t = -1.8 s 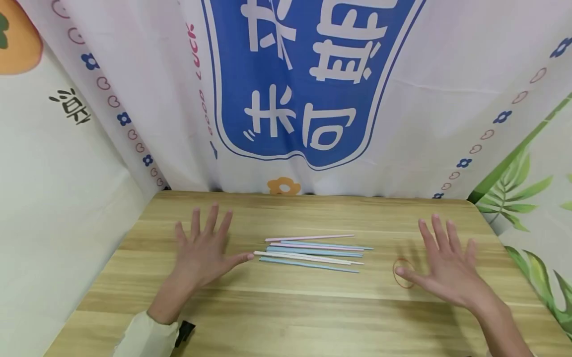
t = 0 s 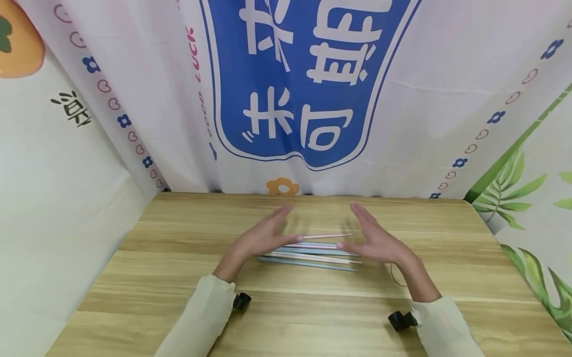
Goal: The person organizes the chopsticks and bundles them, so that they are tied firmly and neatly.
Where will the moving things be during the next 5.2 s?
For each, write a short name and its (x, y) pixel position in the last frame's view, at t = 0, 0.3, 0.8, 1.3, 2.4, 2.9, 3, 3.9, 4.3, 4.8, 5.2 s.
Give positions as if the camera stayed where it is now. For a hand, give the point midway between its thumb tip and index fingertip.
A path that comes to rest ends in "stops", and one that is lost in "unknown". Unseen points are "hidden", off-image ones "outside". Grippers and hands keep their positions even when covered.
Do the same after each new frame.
left hand: (290, 219) (291, 224) (286, 236) (281, 247) (279, 255) stops
right hand: (336, 223) (330, 229) (329, 245) (334, 254) (335, 259) (335, 260) (335, 260) (335, 263) stops

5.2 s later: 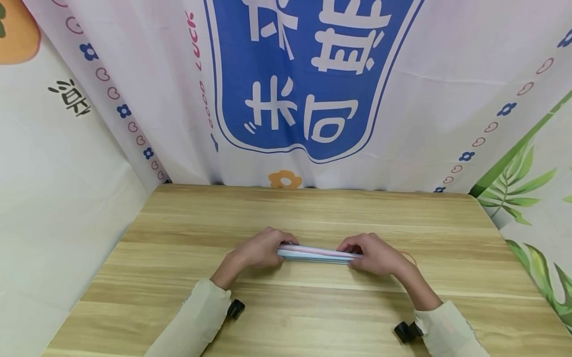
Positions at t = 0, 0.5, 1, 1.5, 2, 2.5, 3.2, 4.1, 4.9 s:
bunch of pastel chopsticks: (316, 255) (317, 256) (317, 255) (315, 239) (315, 235) (316, 235) (315, 235) (320, 234) (320, 236)
left hand: (282, 253) (283, 255) (284, 256) (282, 239) (279, 232) (281, 234) (280, 232) (286, 235) (285, 236)
right hand: (335, 259) (336, 262) (334, 264) (333, 248) (331, 244) (329, 245) (328, 245) (332, 240) (330, 240)

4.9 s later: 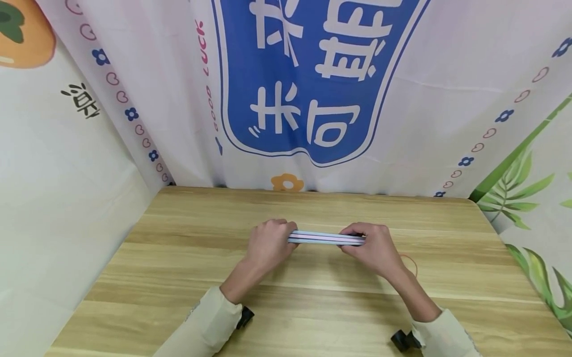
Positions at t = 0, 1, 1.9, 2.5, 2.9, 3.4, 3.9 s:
right hand: (332, 242) (331, 241) (345, 230) (347, 228) (371, 224) (389, 246) (391, 260)

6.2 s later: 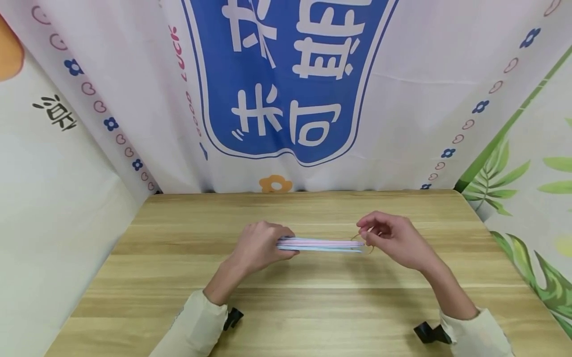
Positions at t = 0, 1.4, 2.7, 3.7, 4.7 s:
bunch of pastel chopsticks: (309, 245) (300, 223) (298, 218) (310, 228) (313, 236)
red rubber band: (363, 241) (345, 228) (331, 228) (348, 230) (350, 240)
left hand: (287, 246) (278, 229) (276, 231) (284, 233) (287, 240)
right hand: (353, 233) (338, 234) (328, 237) (350, 216) (337, 241)

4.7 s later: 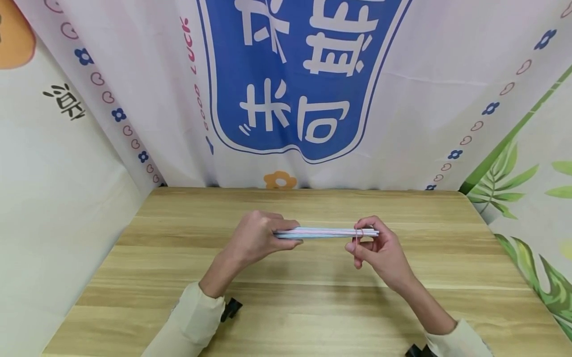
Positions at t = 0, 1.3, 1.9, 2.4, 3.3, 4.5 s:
bunch of pastel chopsticks: (318, 233) (308, 218) (303, 215) (307, 214) (313, 222) (314, 230)
red rubber band: (357, 238) (347, 224) (341, 221) (345, 216) (357, 222) (357, 230)
left hand: (292, 236) (286, 223) (283, 223) (286, 220) (289, 227) (288, 231)
right hand: (342, 238) (335, 248) (328, 241) (340, 226) (356, 214) (350, 231)

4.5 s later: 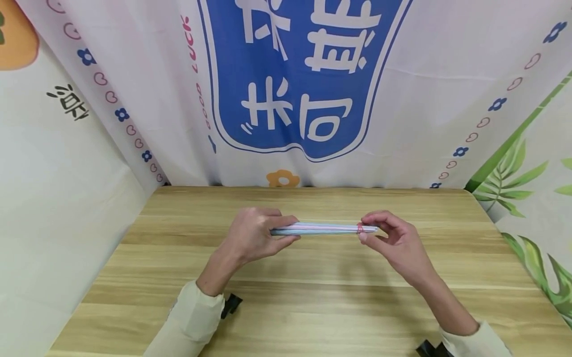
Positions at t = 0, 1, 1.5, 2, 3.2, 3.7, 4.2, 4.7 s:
red rubber band: (360, 229) (359, 234) (356, 233) (349, 228) (346, 235) stops
left hand: (290, 230) (292, 234) (296, 233) (292, 230) (298, 234) (302, 236) (301, 238) (306, 239)
right hand: (353, 230) (344, 234) (336, 231) (346, 229) (338, 236) (334, 235) stops

